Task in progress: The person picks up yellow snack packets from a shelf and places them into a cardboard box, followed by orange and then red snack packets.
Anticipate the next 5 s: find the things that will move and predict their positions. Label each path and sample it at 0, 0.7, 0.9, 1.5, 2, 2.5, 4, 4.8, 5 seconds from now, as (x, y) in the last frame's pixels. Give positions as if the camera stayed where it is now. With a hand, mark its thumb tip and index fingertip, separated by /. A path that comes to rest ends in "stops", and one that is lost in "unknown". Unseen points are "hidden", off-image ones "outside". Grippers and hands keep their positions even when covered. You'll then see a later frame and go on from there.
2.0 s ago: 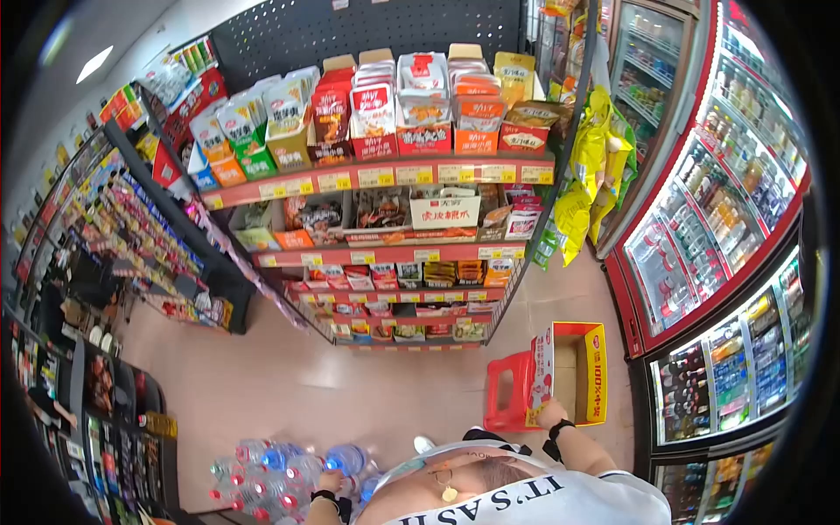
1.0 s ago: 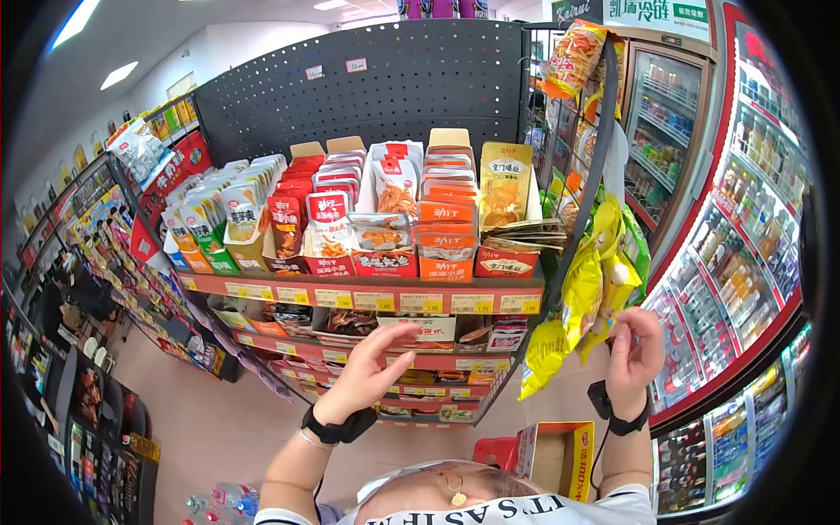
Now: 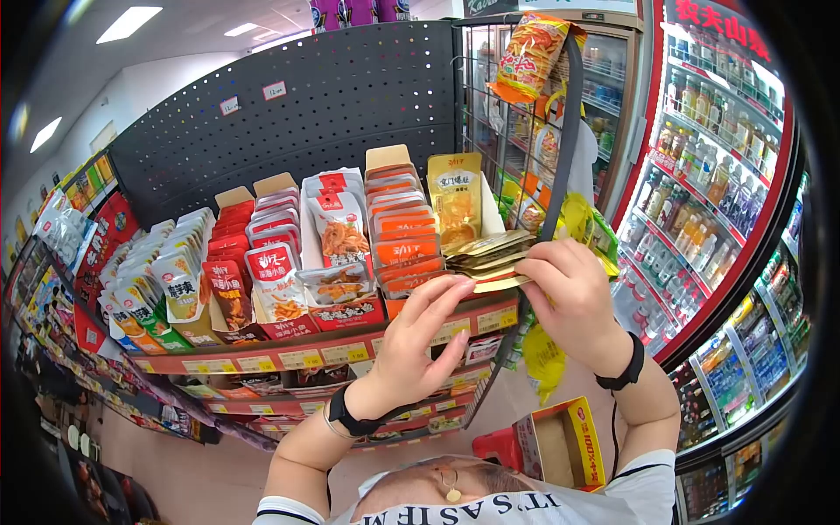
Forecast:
bunch of yellow snack packets: (496, 273) (538, 256) (577, 269) (500, 398) (411, 370) (392, 373) (412, 418) (532, 427) (563, 415)
left hand: (463, 333)/(470, 281) (456, 336)/(448, 278) (476, 348)/(455, 277) (475, 415)/(502, 360) (423, 401)/(442, 376) (399, 408)/(421, 383) (397, 443)/(416, 439) (511, 444)/(519, 433) (546, 432)/(550, 424)
right hand: (531, 281)/(530, 271) (574, 256)/(563, 240) (599, 264)/(594, 245) (517, 386)/(515, 361) (531, 279)/(530, 263) (506, 301)/(513, 288) (522, 422)/(529, 408) (557, 421)/(561, 410) (579, 419)/(571, 412)

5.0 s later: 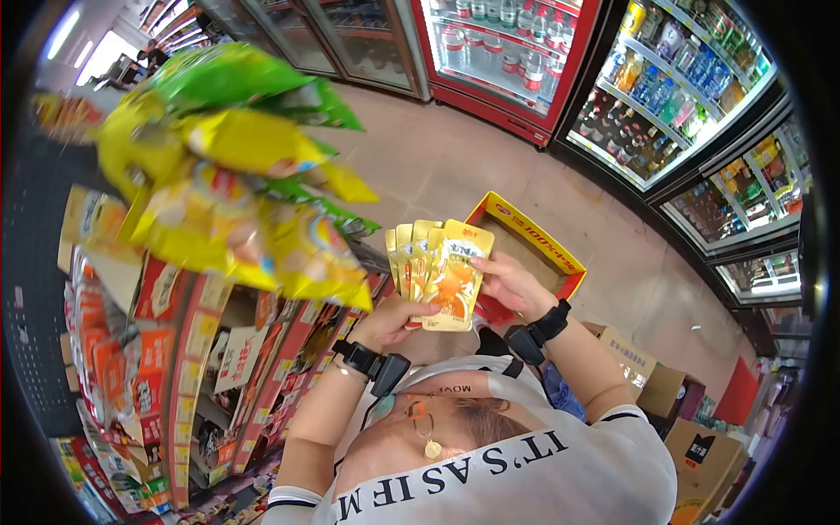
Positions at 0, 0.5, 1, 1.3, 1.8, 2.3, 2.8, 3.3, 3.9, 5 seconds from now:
bunch of yellow snack packets: (444, 276) (493, 248) (488, 258) (475, 265) (484, 262) stops
bunch of yellow snack packets: (94, 223) (94, 223) (94, 223) (94, 223) (94, 223) (94, 223) (94, 223) (94, 223) (101, 229) (293, 415)
left hand: (439, 306)/(444, 284) (502, 270)/(496, 259) (414, 321)/(411, 316) (413, 337)/(410, 336) (389, 318)/(388, 314) (342, 332)/(346, 319) (252, 422)/(254, 391) (245, 438)/(243, 410) (251, 448)/(245, 424) (259, 429)/(311, 385)
right hand: (473, 260)/(462, 250) (497, 260)/(485, 253) (494, 267)/(499, 260) (483, 267)/(484, 263) (511, 264)/(512, 267) (458, 232)/(454, 224) (137, 405)/(93, 406) (112, 271)/(109, 271) (74, 214)/(75, 215) (291, 423)/(271, 428)

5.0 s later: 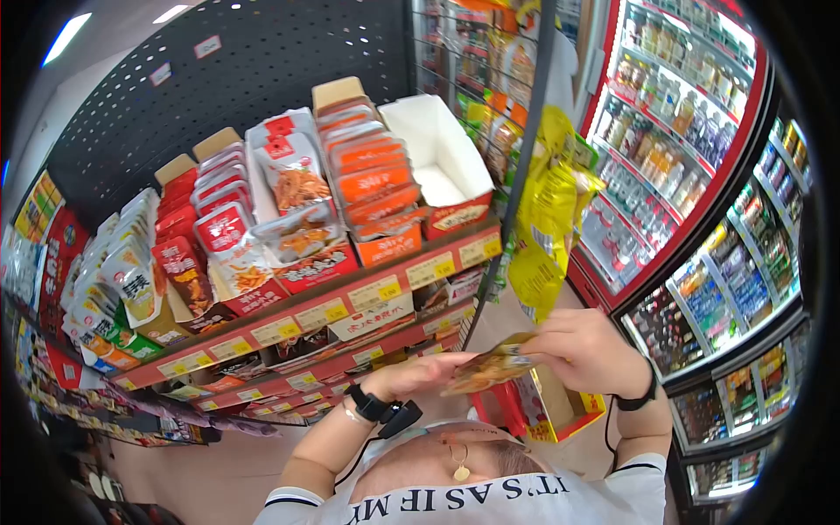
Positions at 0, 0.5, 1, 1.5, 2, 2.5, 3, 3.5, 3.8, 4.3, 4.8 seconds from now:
bunch of yellow snack packets: (492, 365) (538, 365) (573, 357) (574, 367) (538, 360) stops
left hand: (444, 366)/(488, 358) (520, 391)/(521, 383) (555, 371)/(546, 383) (502, 373)/(493, 375) (439, 413)/(431, 417) (434, 398)/(430, 406) (433, 348)/(434, 344) (373, 353)/(386, 346) (359, 342)/(359, 307) (377, 295)/(336, 226) (370, 258)/(366, 248)
right hand: (545, 349)/(535, 346) (547, 366)/(550, 345) (568, 374)/(554, 368) (561, 377)/(560, 374) (529, 374)/(529, 372) (543, 390)/(541, 392) (532, 377)/(531, 375) (463, 351)/(451, 338) (467, 245)/(456, 203) (428, 229)/(412, 195) (425, 183)/(419, 164)

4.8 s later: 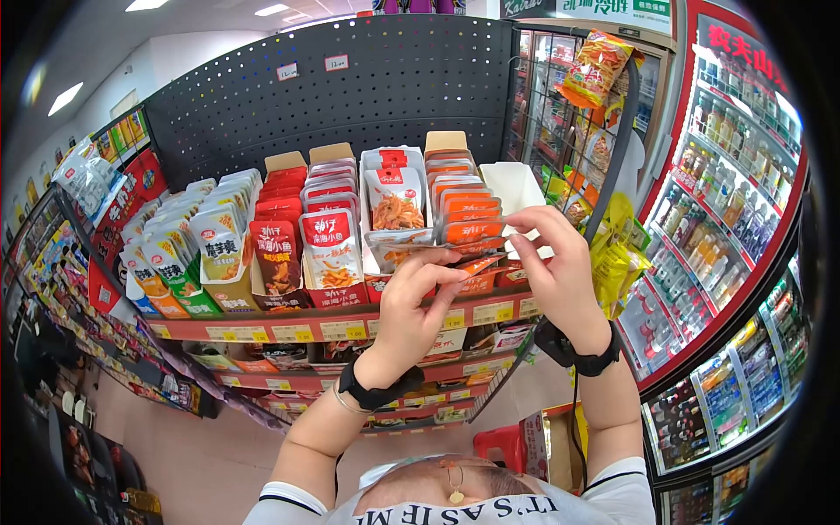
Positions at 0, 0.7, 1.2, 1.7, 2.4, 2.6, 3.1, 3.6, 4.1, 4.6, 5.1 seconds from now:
bunch of orange snack packets: (472, 235) (467, 244) (478, 228) (605, 228) (560, 366) (572, 383) (579, 437) (580, 426) (569, 422) (564, 429) (565, 429)
left hand: (459, 285)/(459, 276) (463, 288)/(469, 265) (466, 280)/(469, 266) (463, 260)/(467, 251) (547, 339)/(538, 337) (566, 354)/(557, 354) (583, 426)/(586, 416) (570, 417)/(562, 404) (501, 435)/(499, 430) (501, 443)/(499, 436) (508, 418)/(507, 405)
right hand: (518, 236)/(516, 221) (489, 248)/(492, 230) (521, 211)/(530, 207) (661, 241)/(664, 240) (593, 359)/(600, 356) (600, 375)/(603, 374) (585, 430)/(584, 431) (569, 435)/(568, 428) (559, 435)/(563, 434) (559, 446)/(558, 446) (571, 447)/(568, 447)

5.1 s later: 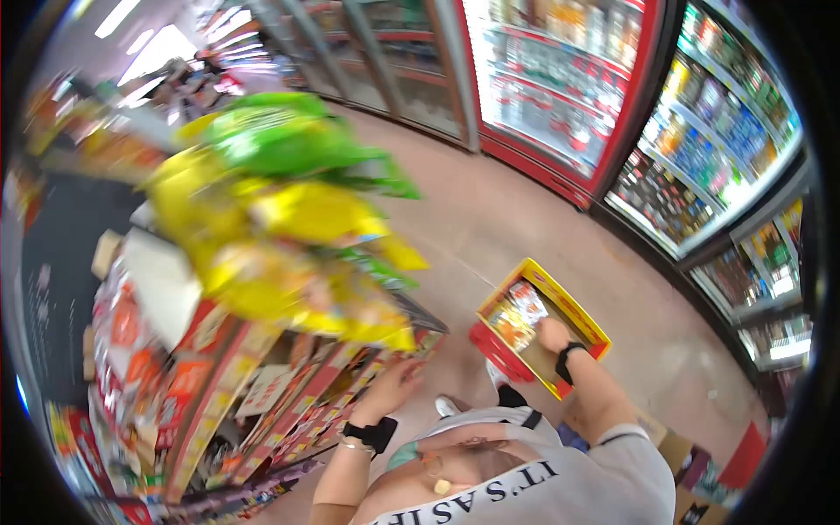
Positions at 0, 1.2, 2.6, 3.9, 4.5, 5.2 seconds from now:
bunch of orange snack packets: (138, 359) (138, 359) (143, 464) (519, 360) (527, 323) (519, 314)
left hand: (418, 379)/(413, 360) (177, 459)/(136, 437) (133, 492)/(129, 496) (504, 367)/(508, 340) (423, 378)/(420, 373) (409, 415)/(408, 410)
right hand: (539, 329)/(538, 328) (168, 409)/(141, 405) (151, 501)/(146, 491) (514, 371)/(510, 356) (521, 324)/(521, 319) (513, 312)/(515, 314)

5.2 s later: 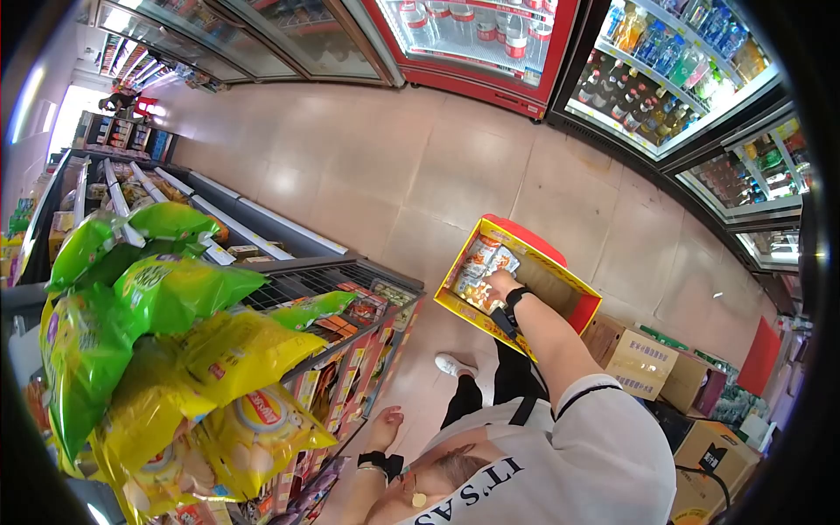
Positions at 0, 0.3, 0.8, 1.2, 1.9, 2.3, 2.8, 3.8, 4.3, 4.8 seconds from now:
bunch of orange snack packets: (488, 276) (479, 290) stops
bunch of orange snack packets: (132, 483) (132, 483) (132, 483) (132, 483) (132, 483) (145, 495) outside (173, 513) stops
left hand: (400, 415)/(398, 408) (378, 397)/(374, 385) (315, 505)/(310, 483) outside outside outside outside outside stops
right hand: (480, 277)/(484, 275) (500, 288)/(499, 289) (367, 428)/(366, 418) outside (141, 507)/(121, 505) (135, 512)/(129, 518) outside (127, 486)/(111, 478) (132, 491)/(111, 489) (132, 522)/(122, 514)

